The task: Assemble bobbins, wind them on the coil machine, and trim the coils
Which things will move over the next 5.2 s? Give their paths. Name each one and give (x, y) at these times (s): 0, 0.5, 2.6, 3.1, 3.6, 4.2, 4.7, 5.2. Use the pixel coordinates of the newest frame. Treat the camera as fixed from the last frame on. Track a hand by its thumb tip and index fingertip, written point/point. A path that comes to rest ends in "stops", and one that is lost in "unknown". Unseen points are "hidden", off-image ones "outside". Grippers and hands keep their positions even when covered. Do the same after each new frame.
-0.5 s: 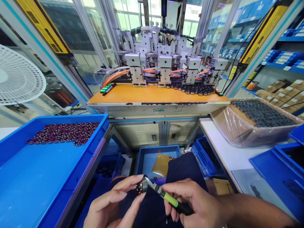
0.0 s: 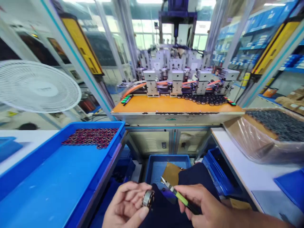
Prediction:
green-and-black handled cutters: (177, 194) (160, 104) hidden hidden hidden (159, 101) stops
copper-wound stator coil: (112, 194) (71, 195) hidden hidden hidden hidden hidden hidden
silver metal stator core: hidden hidden hidden hidden hidden (250, 154) (290, 183) (298, 190)
right hand: (187, 220)/(175, 212) (162, 110)/(156, 101) outside outside outside outside outside outside

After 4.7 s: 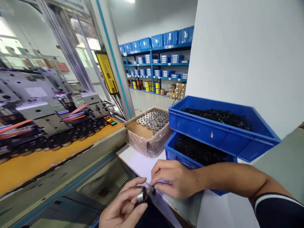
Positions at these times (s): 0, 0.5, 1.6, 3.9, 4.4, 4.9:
silver metal stator core: (142, 196) (146, 198) (144, 200) hidden hidden (130, 206)
black plastic bobbin half: (153, 191) (151, 195) (151, 199) hidden hidden (126, 208)
left hand: (142, 204)/(139, 196) (150, 202)/(146, 192) (151, 205)/(141, 191) unknown
right hand: (152, 184)/(151, 185) (152, 188)/(149, 191) (151, 204)/(148, 194) (147, 203)/(146, 191) unknown

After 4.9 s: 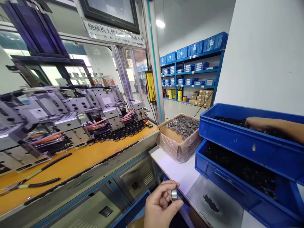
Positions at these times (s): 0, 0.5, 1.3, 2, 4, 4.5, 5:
silver metal stator core: (174, 194) (174, 188) (188, 193) (191, 196) hidden hidden hidden
black plastic bobbin half: (171, 194) (171, 188) hidden hidden hidden hidden hidden
left hand: (181, 204)/(175, 189) (181, 194)/(173, 181) (194, 200)/(187, 182) (190, 198)/(191, 188) (99, 144)/(96, 146) (158, 133)/(157, 133) (180, 131)/(178, 128)
right hand: (238, 123)/(249, 133) (207, 151)/(201, 150) (198, 195)/(194, 188) (197, 197)/(193, 191) (211, 157)/(209, 157) (211, 170)/(214, 169) (215, 165)/(217, 170)

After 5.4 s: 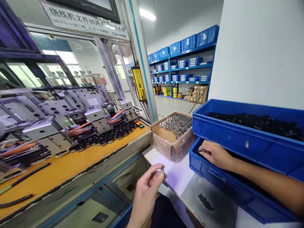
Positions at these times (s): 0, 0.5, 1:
silver metal stator core: (161, 171) (174, 205) (176, 208)
left hand: (164, 171)/(164, 164) (183, 215)/(173, 195) (183, 212)/(174, 194)
right hand: (199, 154)/(198, 157) (180, 212)/(181, 210) (183, 215)/(178, 201)

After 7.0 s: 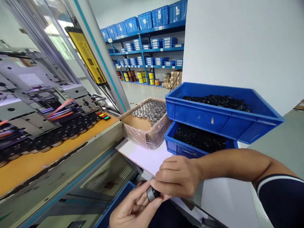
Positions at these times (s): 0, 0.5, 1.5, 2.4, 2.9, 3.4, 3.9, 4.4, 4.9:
silver metal stator core: (151, 194) (153, 195) (133, 176) hidden hidden hidden hidden hidden hidden
silver metal stator core: hidden hidden hidden hidden hidden (130, 169) (135, 200) (146, 196) (143, 201)
black plastic bobbin half: hidden hidden hidden hidden hidden hidden (146, 190) (151, 195) (149, 201)
left hand: (160, 197)/(149, 184) (155, 196)/(151, 191) (125, 177)/(125, 172) unknown
right hand: (157, 202)/(152, 185) (159, 196)/(152, 189) (155, 187)/(147, 176) (180, 146)/(180, 144) (179, 144)/(180, 144) (174, 133)/(172, 136) (149, 190)/(145, 190) (153, 191)/(148, 189) (152, 206)/(148, 193)

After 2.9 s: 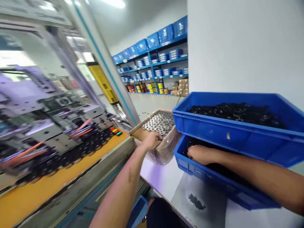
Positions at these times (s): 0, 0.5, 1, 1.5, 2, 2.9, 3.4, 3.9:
silver metal stator core: hidden (137, 195) outside outside outside outside outside outside
left hand: (164, 137)/(163, 135) (138, 199)/(137, 183) outside outside/(153, 221) outside/(148, 223) outside outside outside/(149, 227)
right hand: (190, 160)/(193, 161) (184, 149)/(182, 152) outside outside outside outside unknown

